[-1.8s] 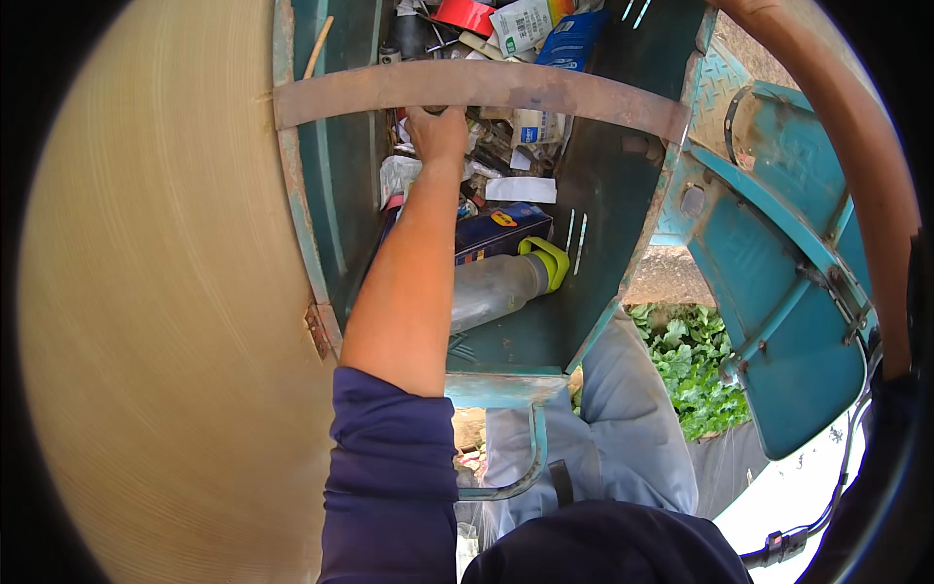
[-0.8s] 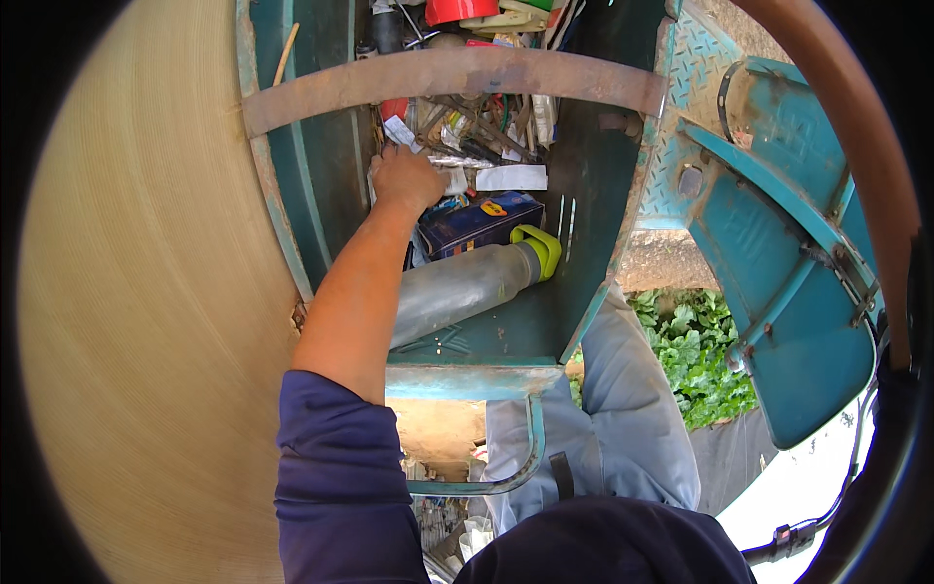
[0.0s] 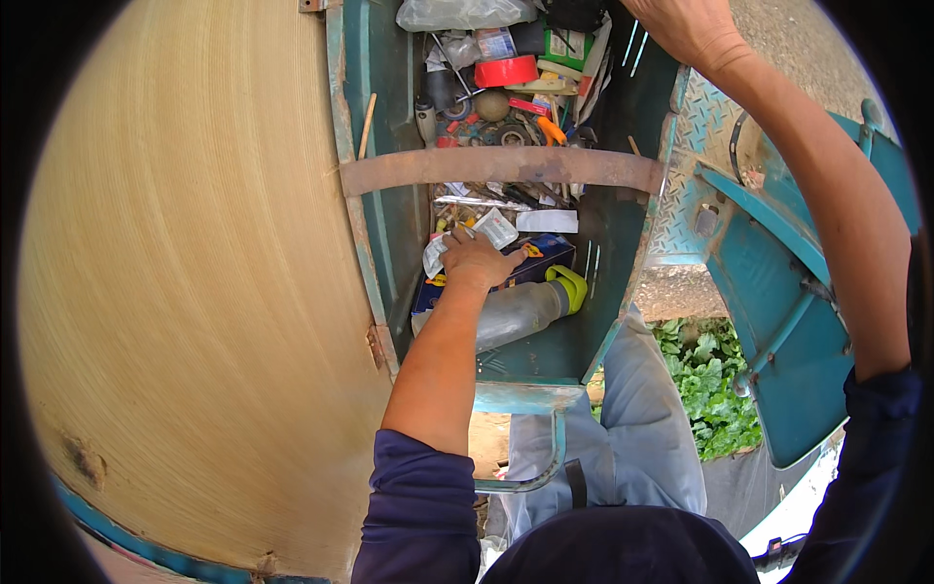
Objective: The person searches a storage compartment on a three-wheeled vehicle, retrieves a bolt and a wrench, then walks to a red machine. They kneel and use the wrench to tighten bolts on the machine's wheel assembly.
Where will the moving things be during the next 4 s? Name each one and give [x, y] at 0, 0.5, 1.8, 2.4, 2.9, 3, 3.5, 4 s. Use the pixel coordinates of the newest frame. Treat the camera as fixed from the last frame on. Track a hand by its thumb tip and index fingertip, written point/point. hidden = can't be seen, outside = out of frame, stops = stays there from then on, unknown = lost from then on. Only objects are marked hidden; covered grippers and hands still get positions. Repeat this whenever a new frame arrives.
translucent water bottle with green lid: [505, 314] [505, 314] [505, 314] [505, 314] [505, 314] [516, 317] [526, 188] [563, 108]
red headlamp: [505, 70] [505, 70] [505, 70] [484, 16] [495, 88] stops
crumpled white wrapper: [436, 255] [436, 259] [439, 221] stops
left hand: [522, 256]/[470, 236] [531, 264]/[478, 246] [521, 143]/[500, 114] [510, 43]/outside [531, 305]/[503, 259] [522, 338]/[508, 267] [547, 205]/[488, 147] [540, 258]/[514, 228]

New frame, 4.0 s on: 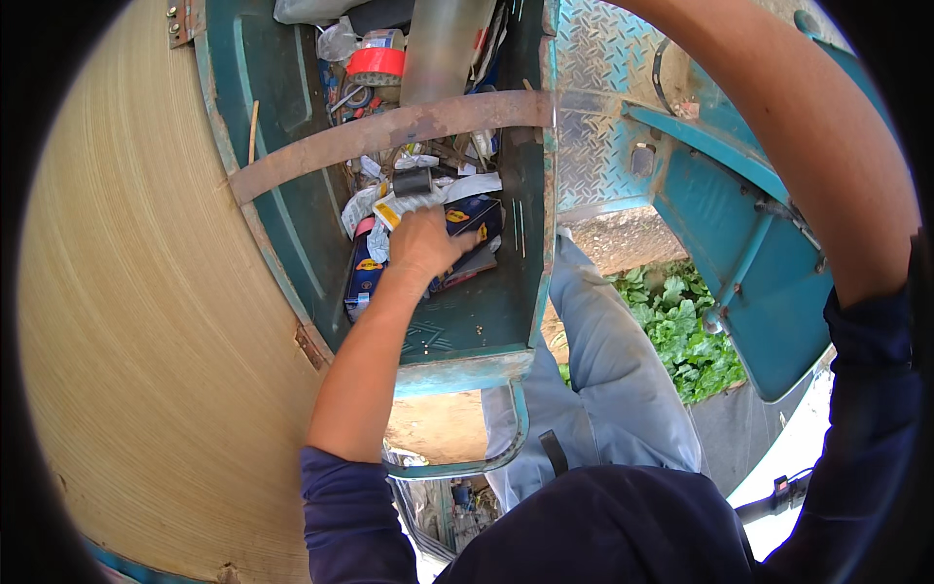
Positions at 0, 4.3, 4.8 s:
dark blue carton with yellow logo: [458, 225] [366, 101] [366, 101]
left hand: [466, 226]/[435, 202] [467, 186]/[445, 174] [463, 219]/[462, 219]

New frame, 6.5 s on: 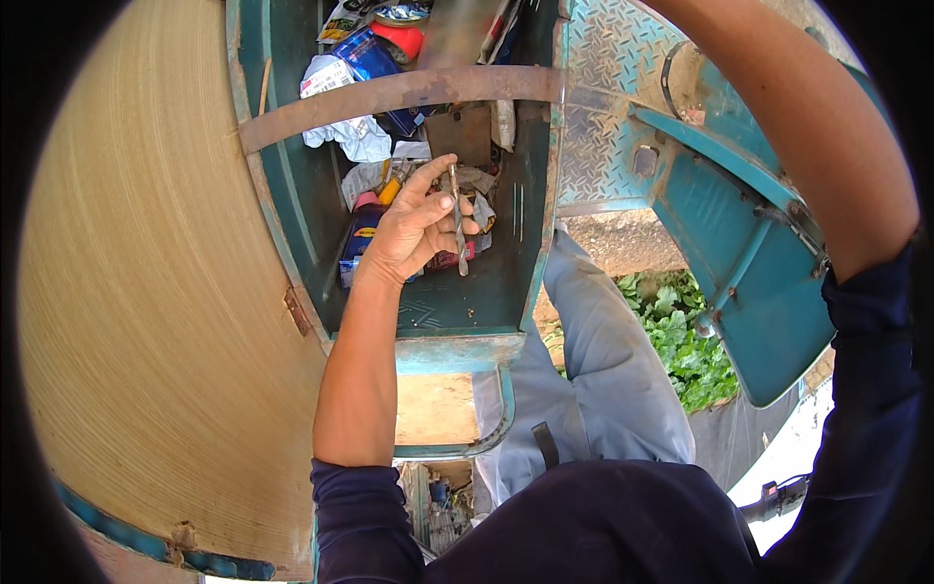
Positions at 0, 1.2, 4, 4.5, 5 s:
rusty twist drill bit: [458, 219] [438, 206] [371, 187] [387, 198] [393, 194]
left hand: [449, 198]/[453, 158] [443, 188]/[453, 183] [368, 156]/[377, 156] [393, 184]/[392, 174] [401, 186]/[400, 176]

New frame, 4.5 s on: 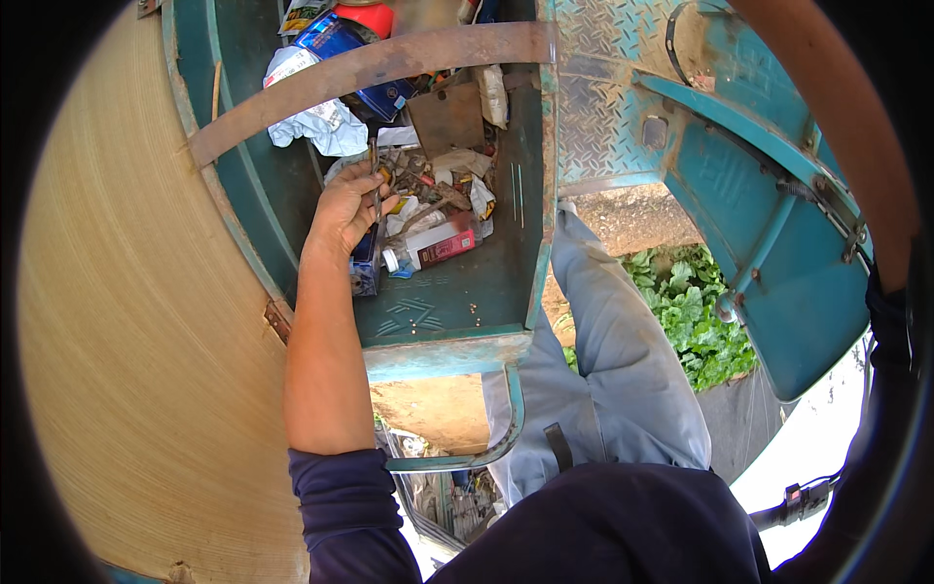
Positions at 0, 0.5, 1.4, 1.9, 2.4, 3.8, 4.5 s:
rusty twist drill bit: [375, 190] [382, 185] [415, 156] [403, 157] [398, 155] outside outside
left hand: [380, 175]/[378, 164] [389, 176]/[387, 165] [411, 175]/[408, 162] [403, 196]/[392, 175] [403, 211]/[399, 164] outside outside

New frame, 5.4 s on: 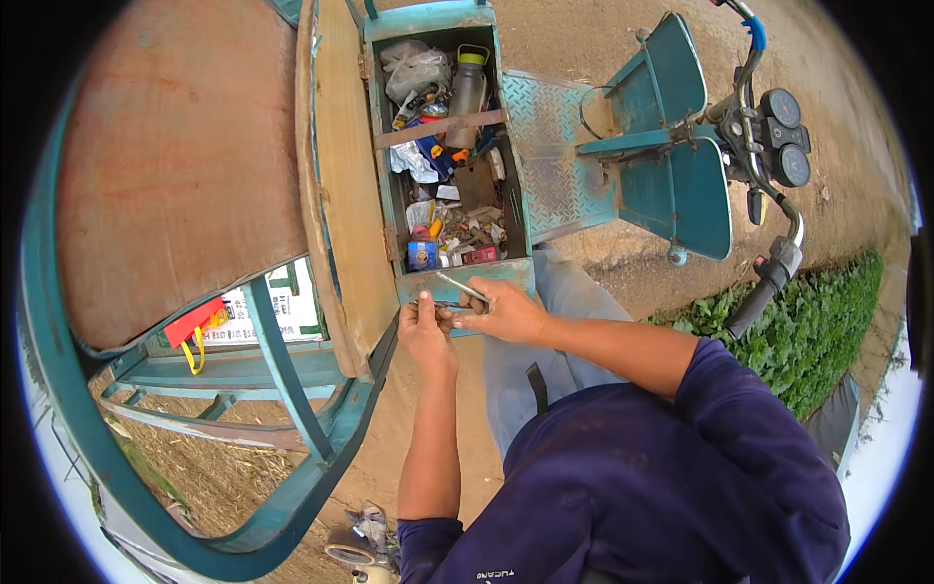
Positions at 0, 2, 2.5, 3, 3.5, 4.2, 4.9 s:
rusty twist drill bit: [450, 308] [449, 263] [458, 258] hidden hidden [453, 271] [456, 258]
long silver bolt: [464, 288] [502, 219] [499, 261] [487, 264] [494, 256] [497, 260] [499, 231]
left hand: [423, 292]/[430, 303] [459, 256]/[450, 236] [463, 259]/[456, 232] [462, 260]/[458, 231] [465, 261]/[464, 234] [411, 276]/[421, 275] [421, 267]/[426, 268]
right hand: [461, 320]/[471, 309] [498, 234]/[479, 236] [496, 271]/[475, 247] [492, 270]/[470, 248] [493, 262]/[477, 240] [490, 274]/[481, 275] [483, 238]/[484, 254]

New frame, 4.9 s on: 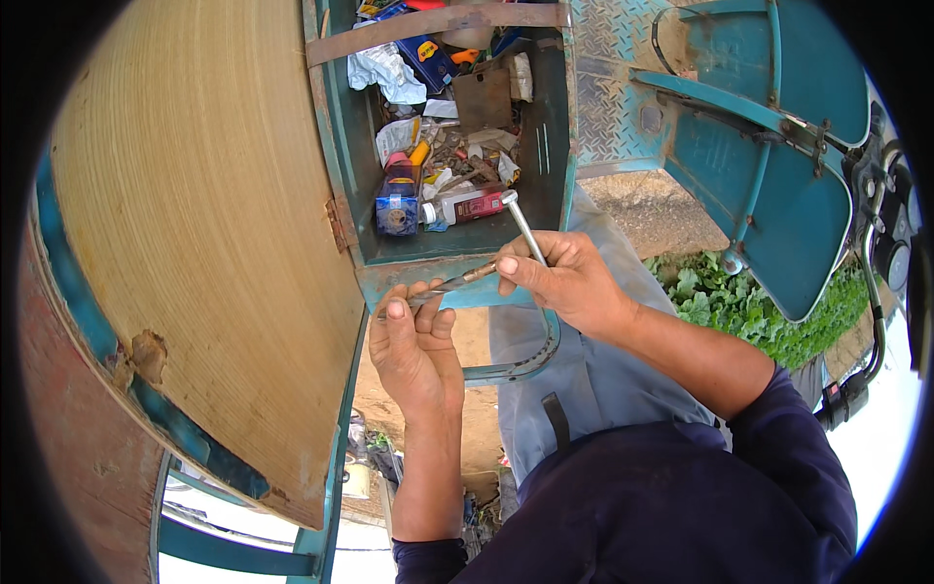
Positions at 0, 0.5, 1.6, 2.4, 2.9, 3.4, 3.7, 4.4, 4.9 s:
rusty twist drill bit: [450, 285] [456, 283] [508, 282] [511, 282] [515, 269] [509, 265] [499, 279] [501, 290] hidden
long silver bolt: [530, 241] [520, 234] [524, 227] [538, 211] [564, 192] [575, 209] [571, 228] [532, 307] [435, 390]
left hand: [391, 302]/[399, 288] [401, 296]/[409, 286] [499, 303]/[525, 310] [481, 311]/[519, 324] [473, 311]/[501, 291] [477, 316]/[474, 281] [468, 310]/[463, 290] [537, 304]/[535, 283] [454, 359]/[432, 374]
right hand: [501, 259]/[497, 273] [500, 247]/[502, 282] [500, 230]/[494, 256] [520, 205]/[499, 245] [527, 186]/[527, 219] [537, 190]/[544, 222] [535, 220]/[543, 257] [529, 348]/[532, 349] [456, 241]/[448, 204]

